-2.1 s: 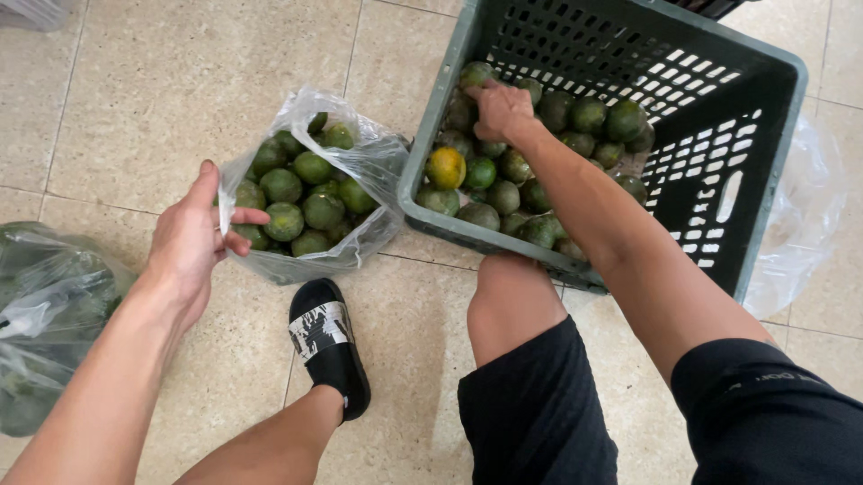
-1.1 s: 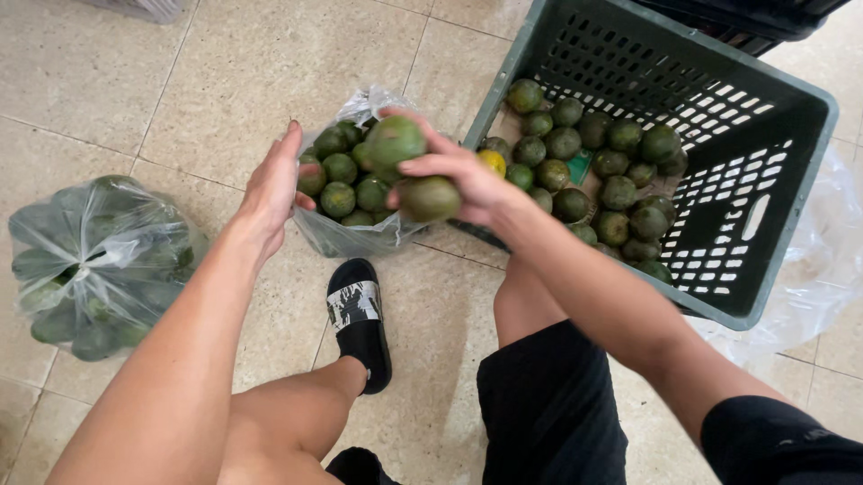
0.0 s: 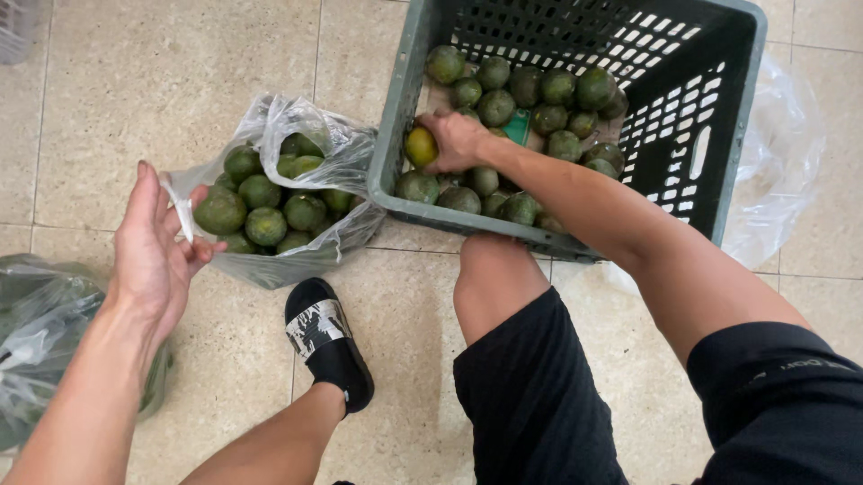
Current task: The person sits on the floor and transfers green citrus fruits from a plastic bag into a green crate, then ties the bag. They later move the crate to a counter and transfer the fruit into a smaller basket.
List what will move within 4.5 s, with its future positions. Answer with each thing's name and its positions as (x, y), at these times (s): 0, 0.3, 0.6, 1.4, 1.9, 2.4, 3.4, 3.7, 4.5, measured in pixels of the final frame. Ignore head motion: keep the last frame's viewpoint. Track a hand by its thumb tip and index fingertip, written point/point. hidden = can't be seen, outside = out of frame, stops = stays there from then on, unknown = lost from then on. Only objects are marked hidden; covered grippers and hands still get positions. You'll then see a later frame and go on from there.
clear plastic bag of green citrus: (280, 195) (286, 189) (290, 186) (280, 199) (283, 198) (280, 198) (274, 187) (300, 183) (296, 182)
yellow citrus fruit: (421, 145) (462, 67) (487, 57) stops
pair of green citrus fruits: hidden (418, 189) (421, 189) (485, 157) (459, 169) (476, 139) (281, 180) (295, 170) (295, 170)
left hand: (144, 168)/(177, 176) (151, 166)/(173, 175) (157, 167)/(179, 178) (144, 170)/(191, 181) (150, 168)/(191, 179) (180, 173)/(193, 180) (171, 157)/(194, 162) (185, 158)/(189, 159) (175, 162)/(190, 173)
right hand: (432, 172)/(423, 119) (460, 137)/(453, 107) (433, 215)/(406, 163) (463, 130)/(452, 137) (452, 180)/(460, 167) (445, 132)/(470, 95) (281, 207)/(267, 143) (502, 161)/(493, 148) (498, 218)/(514, 198)

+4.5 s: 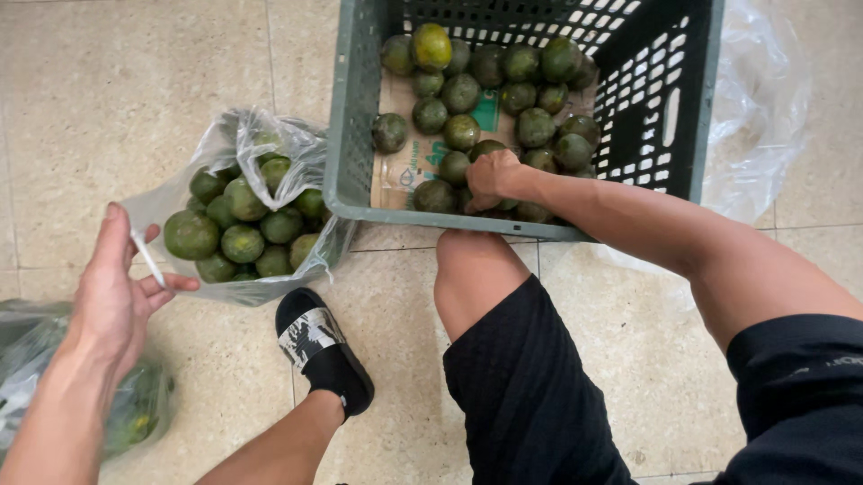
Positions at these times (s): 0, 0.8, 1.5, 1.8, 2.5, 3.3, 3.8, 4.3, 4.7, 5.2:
clear plastic bag of green citrus: (248, 210) (236, 222) (246, 213) (253, 212) (262, 206) (256, 218) (259, 216) (241, 227) (264, 210) (262, 207)
pair of green citrus fruits: (485, 197) (308, 192) (308, 205) stops
pair of green citrus fruits: hidden hidden hidden (535, 189) (568, 109) (506, 134) (261, 223) (251, 239) stops
pair of green citrus fruits: hidden hidden hidden hidden hidden hidden (558, 75) (558, 75) (566, 57) (555, 63)
left hand: (111, 213)/(142, 217) (120, 214)/(123, 208) (96, 195)/(152, 206) (112, 204)/(155, 210) (132, 199)/(178, 211) (140, 209)/(200, 227) (152, 214)/(133, 213) (130, 200)/(121, 205) (173, 207)/(160, 218) (172, 204)/(167, 219)
right hand: (473, 211)/(488, 187) (293, 187)/(270, 133) (382, 106)/(372, 96) (493, 198)/(522, 169) (559, 86)/(552, 104) (489, 82)/(455, 133) (211, 196)/(219, 192) (256, 204)/(238, 186) (561, 55)/(578, 30) (540, 83)/(548, 53)

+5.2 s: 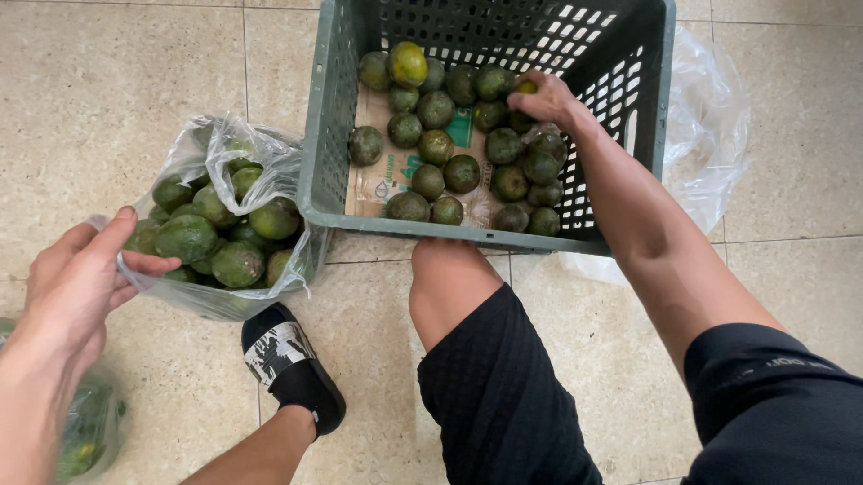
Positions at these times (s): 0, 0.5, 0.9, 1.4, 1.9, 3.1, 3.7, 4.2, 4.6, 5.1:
clear plastic bag of green citrus: (227, 220) (243, 220) (227, 227) (204, 233) (201, 243) (212, 205) (191, 210) (174, 223) (125, 233) outside
pair of green citrus fruits: (527, 94) (519, 137) (476, 127) (241, 273) (127, 262) hidden hidden hidden hidden hidden
left hand: (127, 213)/(121, 228) (144, 217)/(128, 225) (129, 225)/(128, 223) (108, 221)/(98, 222) (43, 229)/(51, 219) (151, 261)/(146, 265) (85, 206)/(115, 211) (15, 175)/(72, 173) outside outside
right hand: (513, 111)/(522, 84) (501, 172)/(524, 134) (481, 156)/(467, 101) (301, 203)/(250, 197) (150, 236)/(158, 202) (281, 68)/(271, 34) (200, 62)/(250, 75) (179, 93)/(219, 110) (33, 36)/(93, 74) outside

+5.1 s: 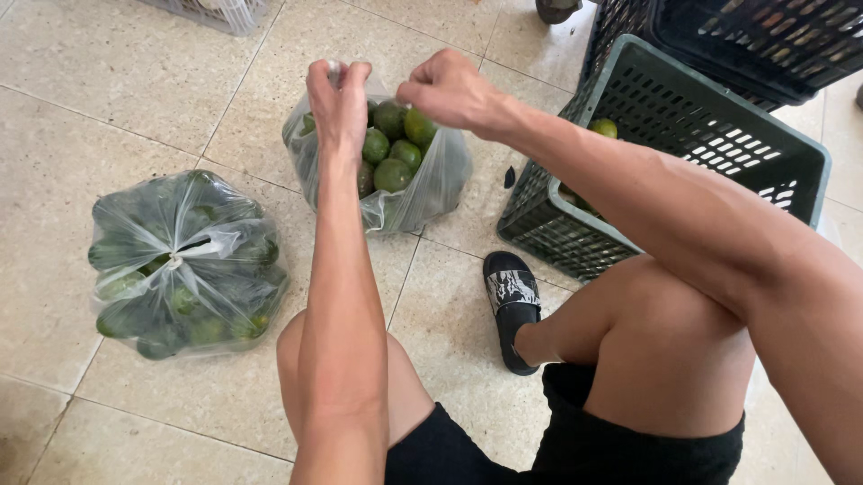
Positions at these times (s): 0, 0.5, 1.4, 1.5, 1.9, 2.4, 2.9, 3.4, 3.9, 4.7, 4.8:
clear plastic bag of green citrus: (384, 162) (389, 205) (386, 208) (385, 210) (383, 217) (387, 204) (408, 199) (399, 206) stops
left hand: (363, 66)/(341, 67) (364, 64)/(380, 84) (377, 174)/(361, 179) (374, 174)/(364, 177) (372, 180)/(365, 181) (381, 168)/(373, 169) (395, 118)/(402, 131) (338, 153)/(335, 167) (352, 139)/(360, 143) (386, 130)/(390, 145) (385, 129)/(390, 144)
right hand: (409, 99)/(416, 115) (367, 111)/(373, 130) (342, 128)/(343, 130) (355, 139)/(358, 140) (360, 166)/(365, 165) (388, 172)/(396, 184) (402, 104)/(434, 127) (433, 174)/(459, 178) (450, 159)/(448, 166) (399, 159)/(391, 162) (396, 156)/(391, 166)

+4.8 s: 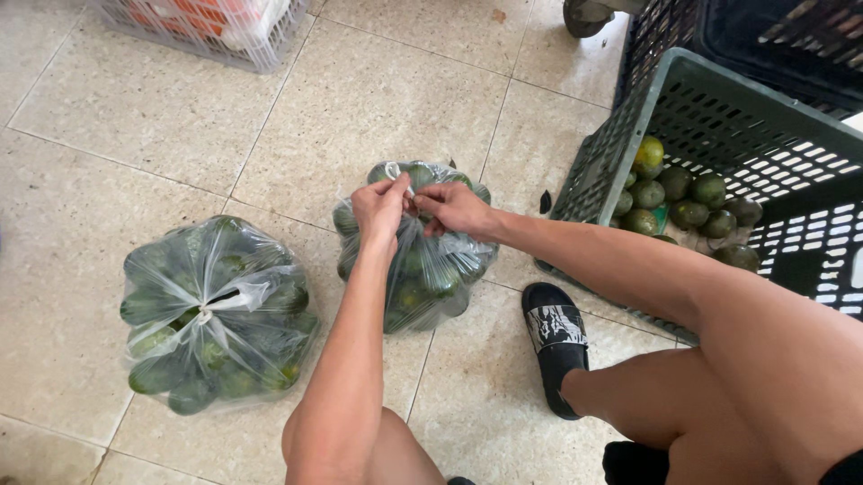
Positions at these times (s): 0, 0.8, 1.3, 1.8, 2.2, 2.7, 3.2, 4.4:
clear plastic bag of green citrus: (418, 251) (421, 255) (411, 251) (415, 262) (428, 252) (425, 254) (422, 247) (397, 215)
left hand: (406, 174)/(411, 188) (410, 190)/(410, 172) (400, 216)/(405, 211) (409, 220)/(407, 217) (411, 211)/(413, 212) (415, 222)/(417, 220) (419, 221)/(414, 219) (326, 134)/(303, 143)
right hand: (417, 200)/(412, 210) (412, 211)/(418, 225) (412, 220)/(412, 215) (412, 225)/(413, 198) (421, 218)/(419, 195) (432, 221)/(424, 212) (451, 219)/(444, 216) (383, 134)/(393, 150)

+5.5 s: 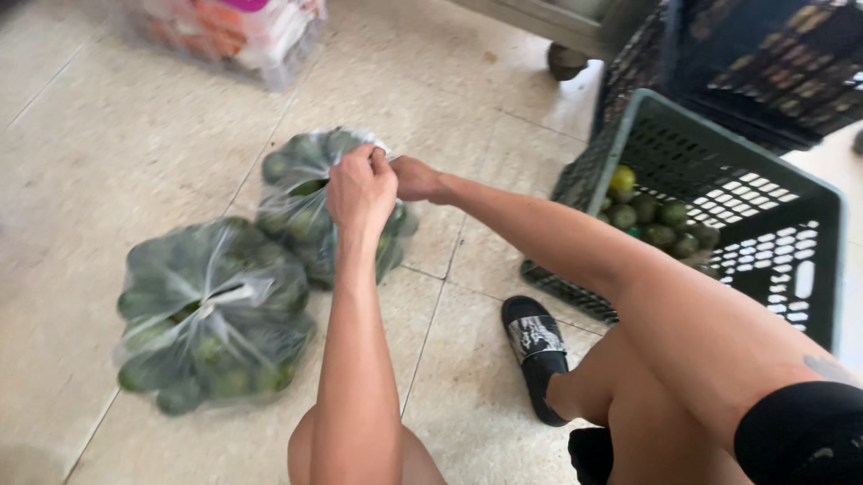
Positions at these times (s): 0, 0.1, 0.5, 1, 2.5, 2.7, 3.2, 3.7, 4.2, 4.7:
clear plastic bag of green citrus: (324, 209) (340, 219) stops
left hand: (379, 149)/(379, 155) (413, 130)/(432, 156) (575, 166)/(590, 201) (718, 294)/(704, 252) (693, 142)/(690, 147) (682, 108)/(680, 135) (628, 87)/(632, 120) (672, 82)/(676, 73) (736, 127)/(730, 140) (775, 160)/(759, 183)
right hand: (379, 184)/(379, 184) (412, 197)/(410, 195) (571, 188)/(575, 200) (824, 331)/(834, 352) (588, 270)/(586, 259) (589, 267)/(586, 271) (586, 175)/(598, 192) (685, 71)/(677, 54) (778, 106)/(817, 76) (766, 111)/(815, 71)

